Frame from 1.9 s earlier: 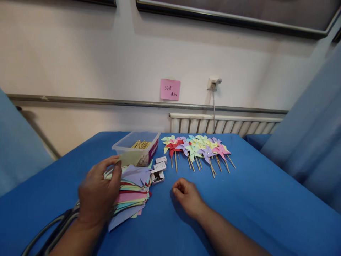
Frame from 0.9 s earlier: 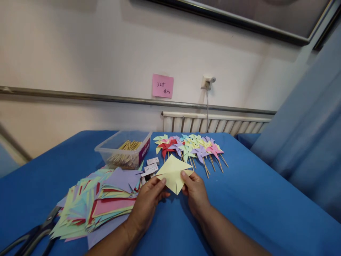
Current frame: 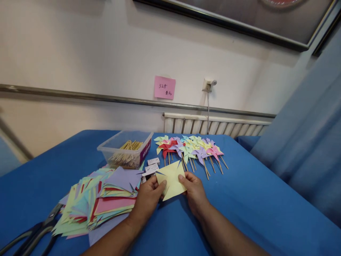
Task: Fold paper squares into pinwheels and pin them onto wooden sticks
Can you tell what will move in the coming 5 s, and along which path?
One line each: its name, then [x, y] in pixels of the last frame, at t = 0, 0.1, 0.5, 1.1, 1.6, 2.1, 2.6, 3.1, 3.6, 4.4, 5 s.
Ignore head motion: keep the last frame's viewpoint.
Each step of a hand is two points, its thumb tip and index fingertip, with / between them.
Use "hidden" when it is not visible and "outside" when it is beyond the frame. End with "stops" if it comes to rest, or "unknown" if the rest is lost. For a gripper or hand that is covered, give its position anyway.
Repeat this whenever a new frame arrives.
pale yellow paper square with slit corners: [172, 180] [172, 180] [171, 179] [171, 177] [174, 173] [171, 172] [171, 174] [165, 176] [165, 179] [167, 182] [167, 182]
left hand: [169, 181]/[169, 179] [169, 181]/[169, 179] [167, 180]/[167, 176] [164, 177]/[165, 176] [170, 182]/[171, 183] [172, 184]/[171, 184] [167, 178]/[168, 176] [164, 176]/[165, 173] [164, 178]/[165, 170] [171, 183]/[172, 175] [171, 182]/[172, 175]
right hand: [180, 176]/[178, 178] [180, 176]/[179, 178] [180, 177]/[178, 178] [180, 177]/[179, 179] [182, 175]/[182, 175] [179, 178]/[181, 178] [176, 181]/[176, 178] [173, 182]/[174, 178] [173, 191]/[169, 188] [175, 186]/[176, 190] [175, 186]/[175, 190]

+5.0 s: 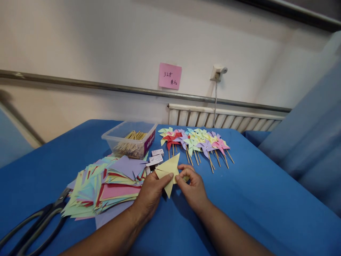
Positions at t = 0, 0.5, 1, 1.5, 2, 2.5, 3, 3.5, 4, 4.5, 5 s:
pale yellow paper square with slit corners: [170, 173] [169, 174] [178, 182] [179, 179] [177, 178] [169, 173] [167, 173] [170, 176] [170, 178] [169, 178] [166, 173]
left hand: [174, 173]/[175, 166] [173, 173]/[174, 166] [177, 182]/[176, 172] [177, 178]/[174, 171] [178, 177]/[180, 171] [171, 172]/[174, 166] [168, 172]/[171, 165] [175, 176]/[176, 173] [177, 178]/[177, 180] [174, 176]/[176, 175] [170, 172]/[172, 170]
right hand: [178, 177]/[178, 181] [176, 178]/[177, 182] [180, 176]/[181, 166] [179, 174]/[183, 169] [181, 171]/[182, 169] [193, 165]/[189, 164] [172, 191]/[169, 186] [178, 179]/[180, 183] [178, 180]/[180, 184] [177, 181]/[180, 184] [176, 183]/[178, 184]

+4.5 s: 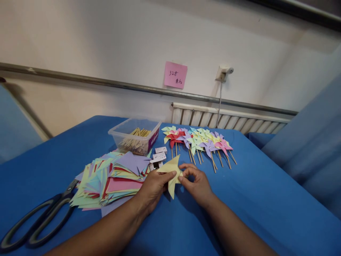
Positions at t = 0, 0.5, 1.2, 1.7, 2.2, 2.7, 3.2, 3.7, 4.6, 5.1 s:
pale yellow paper square with slit corners: [173, 174] [169, 169] [174, 174] [174, 174] [174, 174] [174, 174] [181, 179] [175, 171] [183, 183] [182, 172]
left hand: [178, 172]/[179, 172] [173, 168]/[175, 167] [179, 172]/[180, 169] [180, 173]/[179, 173] [180, 173]/[180, 174] [179, 172]/[179, 172] [182, 178]/[182, 169] [177, 172]/[176, 167] [183, 183]/[182, 173] [181, 174]/[180, 169]
right hand: [180, 178]/[182, 181] [179, 179]/[181, 181] [182, 174]/[183, 178] [182, 175]/[183, 178] [182, 174]/[183, 179] [182, 174]/[183, 178] [188, 169]/[184, 167] [178, 179]/[180, 182] [180, 181]/[181, 170] [184, 166]/[189, 163]

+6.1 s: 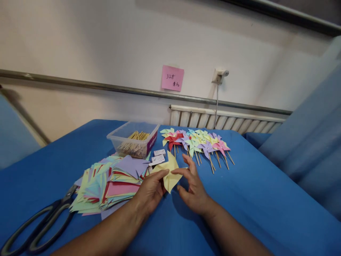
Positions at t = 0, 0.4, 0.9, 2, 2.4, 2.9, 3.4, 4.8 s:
pale yellow paper square with slit corners: [170, 172] [172, 173] [173, 173] [176, 175] [175, 175] [175, 175] [176, 175] [179, 176]
left hand: [171, 170]/[173, 165] [173, 172]/[175, 169] [175, 174]/[178, 171] [177, 174]/[178, 173] [177, 174]/[178, 172] [177, 174]/[178, 173] [178, 175]/[180, 174] [179, 175]/[179, 171]
right hand: [180, 187]/[174, 172] [178, 179]/[177, 180] [179, 177]/[180, 182] [182, 177]/[183, 182] [182, 177]/[183, 182] [182, 177]/[183, 182] [187, 168]/[186, 164] [181, 172]/[185, 170]

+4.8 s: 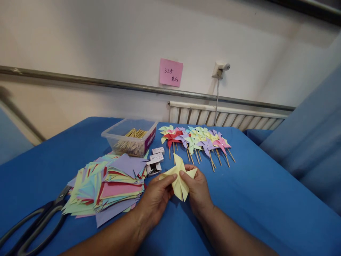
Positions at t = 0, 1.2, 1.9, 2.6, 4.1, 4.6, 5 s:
pale yellow paper square with slit corners: [178, 176] [172, 171] [176, 173] [177, 174] [173, 170] [175, 172] [175, 174]
right hand: [181, 171]/[184, 169] [177, 180]/[177, 180] [180, 174]/[181, 178] [179, 175]/[181, 179] [178, 178]/[180, 171] [180, 175]/[181, 178] [178, 177]/[185, 161]

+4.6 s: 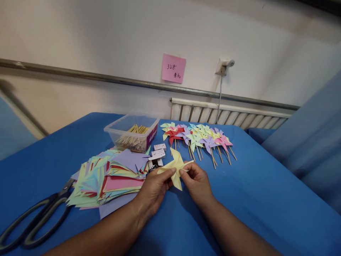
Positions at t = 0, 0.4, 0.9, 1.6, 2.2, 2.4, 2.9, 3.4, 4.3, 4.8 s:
pale yellow paper square with slit corners: [176, 168] [177, 169] [182, 170] [179, 174] [179, 172] [180, 175] [198, 221] [189, 216] [183, 200] [176, 169]
left hand: [178, 168]/[179, 165] [178, 169]/[179, 166] [180, 172]/[179, 169] [179, 173]/[174, 178] [179, 173]/[174, 176] [181, 176]/[175, 180] [194, 226]/[201, 218] [182, 227]/[195, 211] [181, 205]/[190, 195] [177, 171]/[177, 167]
right hand: [181, 171]/[182, 173] [180, 172]/[186, 157] [183, 170]/[187, 157] [181, 175]/[185, 158] [179, 174]/[182, 165] [183, 172]/[182, 167] [173, 171]/[172, 171] [157, 167]/[156, 168] [164, 158]/[163, 159] [192, 175]/[191, 178]

